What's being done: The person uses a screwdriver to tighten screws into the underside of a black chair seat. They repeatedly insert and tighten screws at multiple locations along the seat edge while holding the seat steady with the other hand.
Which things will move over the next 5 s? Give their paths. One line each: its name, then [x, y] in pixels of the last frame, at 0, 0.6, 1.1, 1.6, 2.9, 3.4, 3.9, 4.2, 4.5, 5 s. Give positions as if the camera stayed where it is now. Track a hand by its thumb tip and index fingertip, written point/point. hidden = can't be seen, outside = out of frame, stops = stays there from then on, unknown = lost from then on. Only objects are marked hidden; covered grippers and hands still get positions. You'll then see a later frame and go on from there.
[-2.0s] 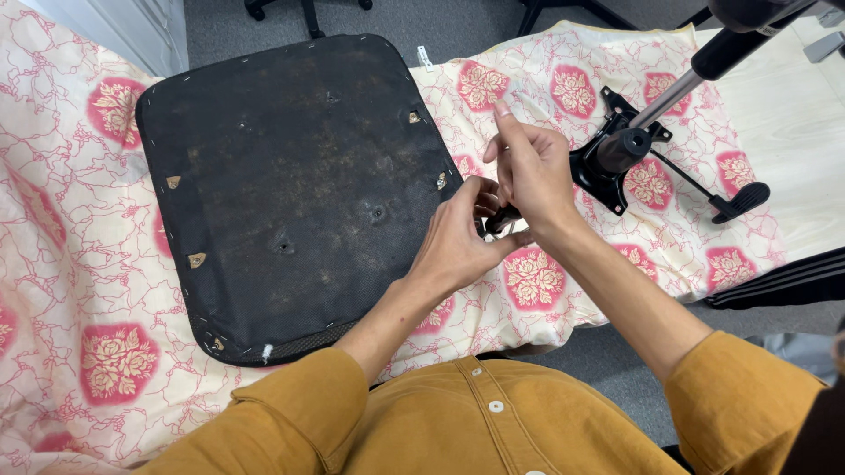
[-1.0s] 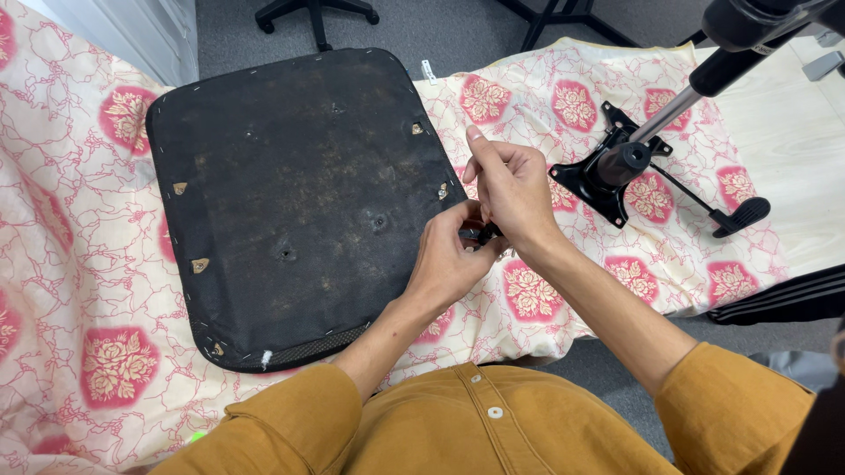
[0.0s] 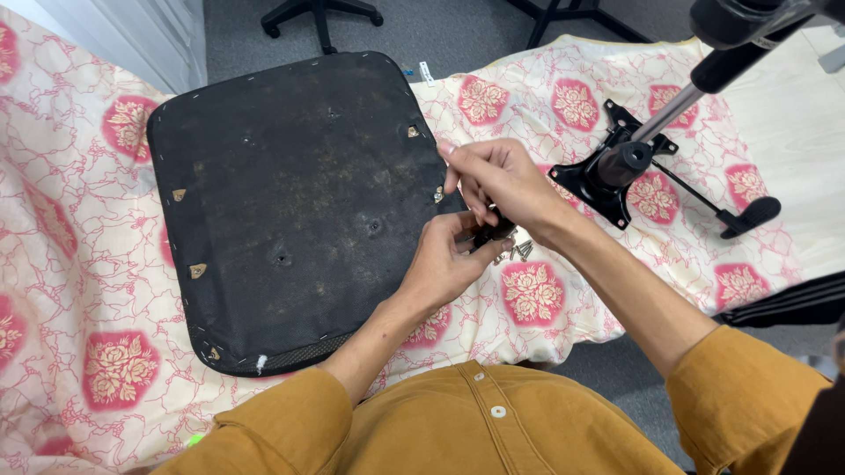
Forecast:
black-handled screwdriver: [494, 230] [523, 216] [523, 213] [515, 221] [493, 237] [487, 229] [483, 226] [484, 228] [485, 223] [490, 217]
left hand: [509, 241]/[504, 232] [531, 232]/[521, 219] [537, 221]/[524, 207] [529, 229]/[513, 214] [511, 251]/[496, 231] [502, 245]/[490, 232] [499, 243]/[491, 233] [501, 239]/[498, 227] [498, 237]/[480, 232] [503, 230]/[496, 225]
right hand: [448, 147]/[455, 194] [477, 141]/[480, 187] [495, 120]/[491, 172] [489, 128]/[481, 177] [463, 144]/[460, 194] [468, 136]/[468, 188] [477, 130]/[473, 183] [474, 133]/[462, 169] [464, 145]/[439, 179] [471, 136]/[447, 167]

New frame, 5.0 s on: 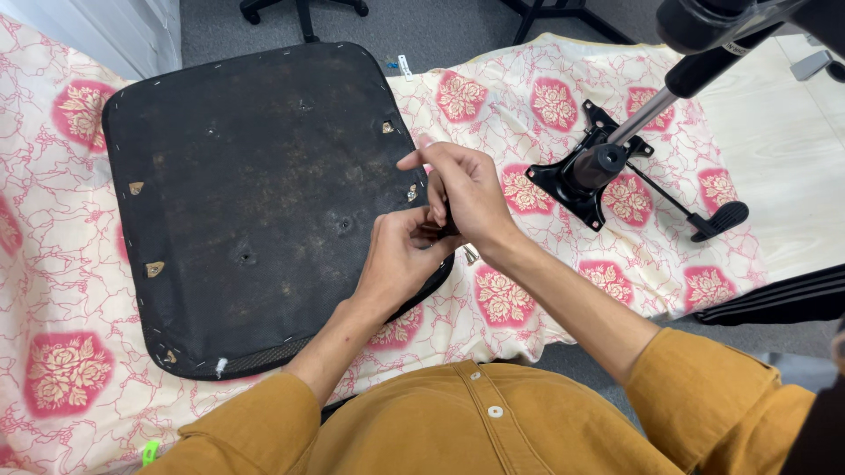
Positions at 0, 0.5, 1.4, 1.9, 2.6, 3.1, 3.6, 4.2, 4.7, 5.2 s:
black-handled screwdriver: [446, 224] [460, 229] [430, 243] [442, 239] [430, 234] [433, 235] [459, 223] [458, 224] [451, 236] [448, 216]
left hand: [461, 238]/[455, 231] [482, 237]/[467, 232] [453, 245]/[439, 239] [445, 261]/[451, 247] [459, 241]/[453, 226] [456, 241]/[451, 224] [467, 246]/[470, 234] [466, 242]/[465, 234] [465, 254]/[460, 243] [434, 262]/[433, 253]
right hand: [425, 140]/[402, 171] [419, 144]/[403, 188] [401, 164]/[404, 211] [404, 156]/[397, 201] [376, 178]/[420, 213] [407, 146]/[421, 195] [478, 231]/[436, 224] [466, 222]/[473, 218] [454, 228]/[485, 220] [448, 230]/[451, 201]

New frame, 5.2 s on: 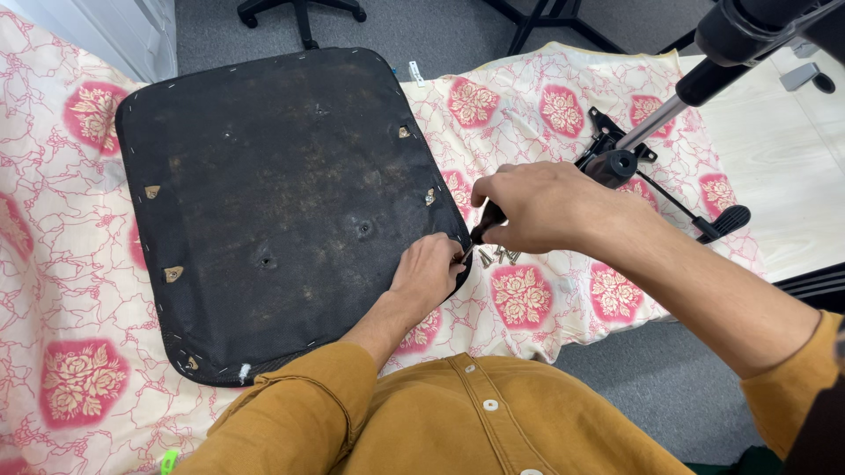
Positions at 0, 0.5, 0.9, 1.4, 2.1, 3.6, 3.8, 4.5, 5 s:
left hand: [459, 268]/[457, 258] [462, 267]/[457, 259] [461, 268]/[458, 261] [460, 266]/[459, 260] [461, 263]/[458, 259] [472, 258]/[473, 257] [469, 258]/[469, 265] [471, 254]/[465, 263] [471, 255]/[474, 253]
right hand: [488, 238]/[487, 209] [487, 227]/[495, 220] [489, 253]/[488, 234] [490, 221]/[490, 227] [493, 235]/[487, 228] [497, 246]/[486, 236] [489, 229]/[487, 228] [472, 226]/[476, 224] [496, 231]/[489, 221]

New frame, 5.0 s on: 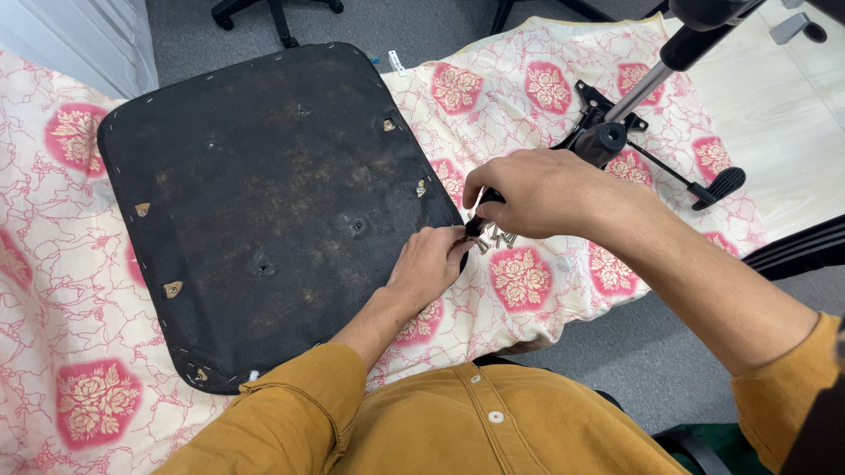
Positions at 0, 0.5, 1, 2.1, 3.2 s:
left hand: [467, 242]/[470, 240] [470, 243]/[469, 236] [472, 247]/[468, 241] [458, 257]/[452, 244] [462, 249]/[464, 242]
right hand: [488, 215]/[480, 206] [474, 215]/[496, 212] [480, 211]/[487, 209] [484, 189]/[515, 217] [485, 228]/[490, 219]

